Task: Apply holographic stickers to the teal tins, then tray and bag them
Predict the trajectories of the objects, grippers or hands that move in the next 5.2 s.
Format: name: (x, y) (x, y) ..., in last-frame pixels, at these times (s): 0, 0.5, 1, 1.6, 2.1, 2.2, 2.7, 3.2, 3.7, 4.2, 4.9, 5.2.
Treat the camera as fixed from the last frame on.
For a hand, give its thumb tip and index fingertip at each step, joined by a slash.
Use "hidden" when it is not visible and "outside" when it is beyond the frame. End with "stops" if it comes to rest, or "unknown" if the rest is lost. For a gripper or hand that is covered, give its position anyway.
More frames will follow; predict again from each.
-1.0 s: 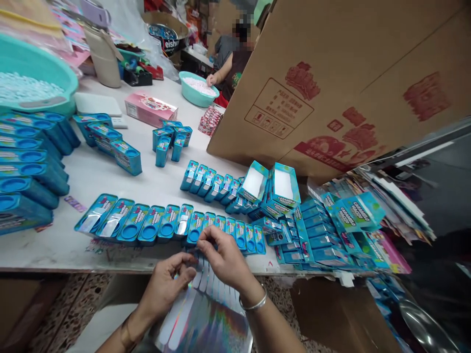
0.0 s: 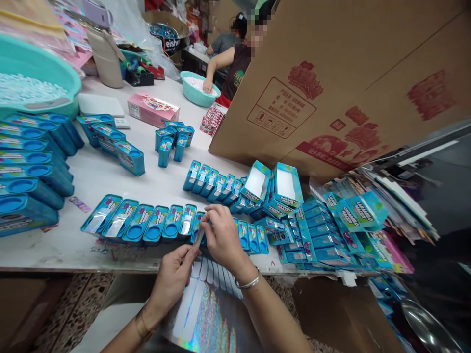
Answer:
holographic sticker sheet: (210, 312) (209, 306) (212, 319) (221, 310) (224, 307) (223, 307) (210, 317) (187, 328) (191, 298) (198, 306) (224, 332) (227, 331)
holographic sticker strip: hidden hidden hidden hidden hidden hidden (229, 307) (168, 259) (169, 234) (170, 229) stops
left hand: (199, 247)/(200, 257) (199, 244)/(200, 258) (195, 248)/(191, 265) (209, 281)/(207, 257) (212, 274)/(207, 253) (212, 275)/(207, 252) (189, 287)/(193, 269) (153, 270)/(171, 286) (168, 244)/(173, 257) (169, 240)/(167, 268) (173, 271)/(188, 257) (173, 263)/(189, 259)
right hand: (204, 222)/(201, 225) (200, 220)/(199, 223) (208, 223)/(202, 215) (220, 299)/(214, 297) (222, 294)/(217, 288) (223, 296)/(216, 292) (244, 299)/(239, 308) (173, 239)/(173, 249) (173, 216)/(170, 219) (174, 209)/(166, 205) (192, 308)/(186, 306) (195, 314)/(185, 307)

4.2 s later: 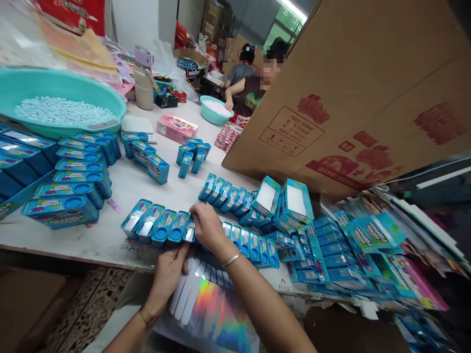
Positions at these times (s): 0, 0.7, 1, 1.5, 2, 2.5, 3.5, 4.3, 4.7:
holographic sticker sheet: (213, 309) (238, 335) (241, 335) (240, 330) (202, 329) (184, 324) (192, 305) (221, 331) (219, 322)
holographic sticker strip: hidden (203, 303) (205, 302) (203, 298) (203, 319) (168, 262) (177, 233) stops
left hand: (189, 243)/(185, 270) (196, 269)/(204, 261) (196, 262)/(205, 263) (193, 257)/(204, 263) (189, 273)/(195, 290) (164, 269)/(177, 285) (175, 242)/(172, 272) (212, 295)/(211, 275) (211, 283)/(204, 266)
right hand: (195, 216)/(188, 211) (210, 308)/(204, 306) (213, 313)/(205, 304) (211, 312)/(201, 302) (227, 296)/(223, 306) (177, 244)/(177, 251) (179, 219)/(176, 209) (225, 319)/(224, 313) (229, 314)/(222, 310)

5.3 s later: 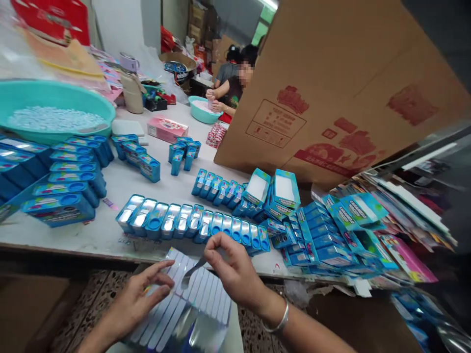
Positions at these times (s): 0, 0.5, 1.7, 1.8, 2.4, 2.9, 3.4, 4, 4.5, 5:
holographic sticker sheet: (185, 309) (150, 294) (180, 315) (184, 336) (221, 295) (227, 292) (219, 279) (225, 281) (220, 276) (215, 303)
holographic sticker strip: (193, 272) (144, 235) (157, 221) stops
holographic sticker strip: hidden hidden hidden hidden hidden hidden (241, 269) (218, 237) (216, 228) (216, 229)
left hand: (165, 282)/(174, 262) (145, 245)/(150, 263) (154, 243)/(156, 271) (165, 255)/(166, 279) (219, 279)/(223, 257) (231, 265)/(227, 277) (215, 259)/(220, 255) (220, 238)/(217, 254) (215, 237)/(209, 257) (222, 268)/(217, 281)
right hand: (207, 251)/(208, 258) (151, 219)/(151, 225) (172, 213)/(171, 200) (191, 280)/(195, 238) (216, 315)/(235, 268) (239, 282)/(232, 266) (243, 262)/(238, 265) (222, 222)/(221, 226) (219, 219)/(217, 217) (232, 274)/(229, 267)

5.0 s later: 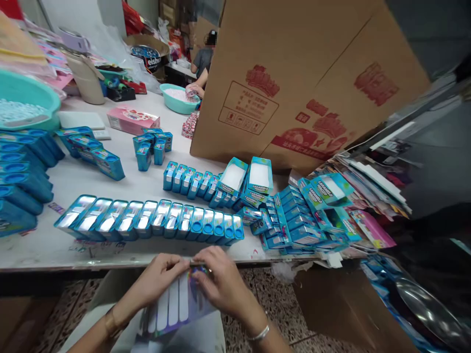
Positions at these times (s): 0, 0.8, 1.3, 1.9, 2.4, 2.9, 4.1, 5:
holographic sticker sheet: (177, 302) (187, 285) (202, 282) (200, 276) (193, 303) (198, 309) (216, 275) (211, 287)
holographic sticker strip: hidden (208, 277) (197, 234) (197, 225) stops
left hand: (188, 264)/(184, 279) (191, 262)/(197, 253) (196, 235)/(196, 256) (197, 232)/(195, 254) (202, 270)/(201, 281) (213, 280)/(196, 287) (213, 238)/(212, 256) (217, 257)/(208, 269)
right hand: (195, 270)/(193, 262) (216, 260)/(211, 265) (200, 218)/(199, 222) (198, 215)/(195, 211) (213, 261)/(209, 255) (219, 286)/(213, 275) (212, 219)/(212, 223) (226, 225)/(222, 216)

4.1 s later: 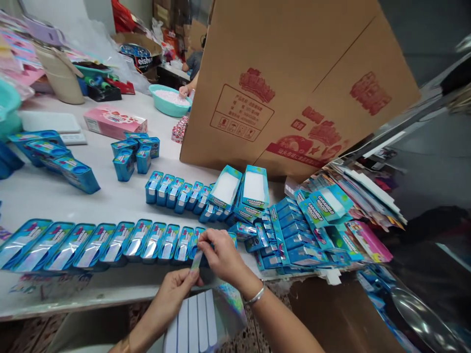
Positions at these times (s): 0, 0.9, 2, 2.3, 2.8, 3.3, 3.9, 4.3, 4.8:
holographic sticker sheet: (202, 319) (196, 334) (195, 342) (214, 348) (217, 307) (209, 348) outside outside (229, 312)
holographic sticker strip: (197, 262) (199, 249) stops
holographic sticker strip: hidden hidden (224, 312) (214, 272) (210, 250) (215, 252) stops
holographic sticker strip: hidden hidden hidden hidden hidden hidden outside (240, 305) (223, 253)
left hand: (201, 270)/(199, 289) (205, 293)/(194, 306) (208, 338)/(217, 285) (218, 289)/(214, 301) (214, 260)/(211, 279) (218, 301)/(206, 318) (228, 331)/(204, 342) (241, 331)/(239, 299) (229, 262)/(226, 281)
right hand: (200, 244)/(200, 249) (216, 253)/(211, 242) (230, 288)/(229, 299) (215, 257)/(217, 263) (210, 242)/(210, 241) (228, 276)/(225, 264) (258, 340)/(251, 343) (242, 276)/(244, 285) (224, 245)/(223, 247)

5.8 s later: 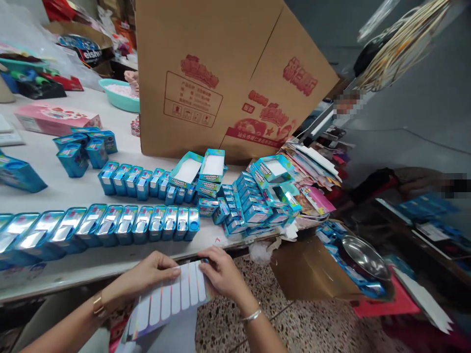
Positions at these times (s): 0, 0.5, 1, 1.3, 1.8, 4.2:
holographic sticker sheet: (169, 299) (175, 298) (181, 290) (198, 285) (206, 271) (7, 288)
holographic sticker strip: hidden (211, 280) (217, 249) (197, 236) (196, 225) hidden
left hand: (184, 269)/(168, 285) (189, 265)/(176, 279) (188, 274)/(189, 250) (201, 243)/(205, 255) (201, 229)/(204, 245) outside/(10, 250)
right hand: (202, 265)/(197, 256) (212, 265)/(206, 265) (218, 233)/(216, 240) (199, 221)/(200, 227) (196, 214)/(194, 216) (75, 219)/(77, 220)

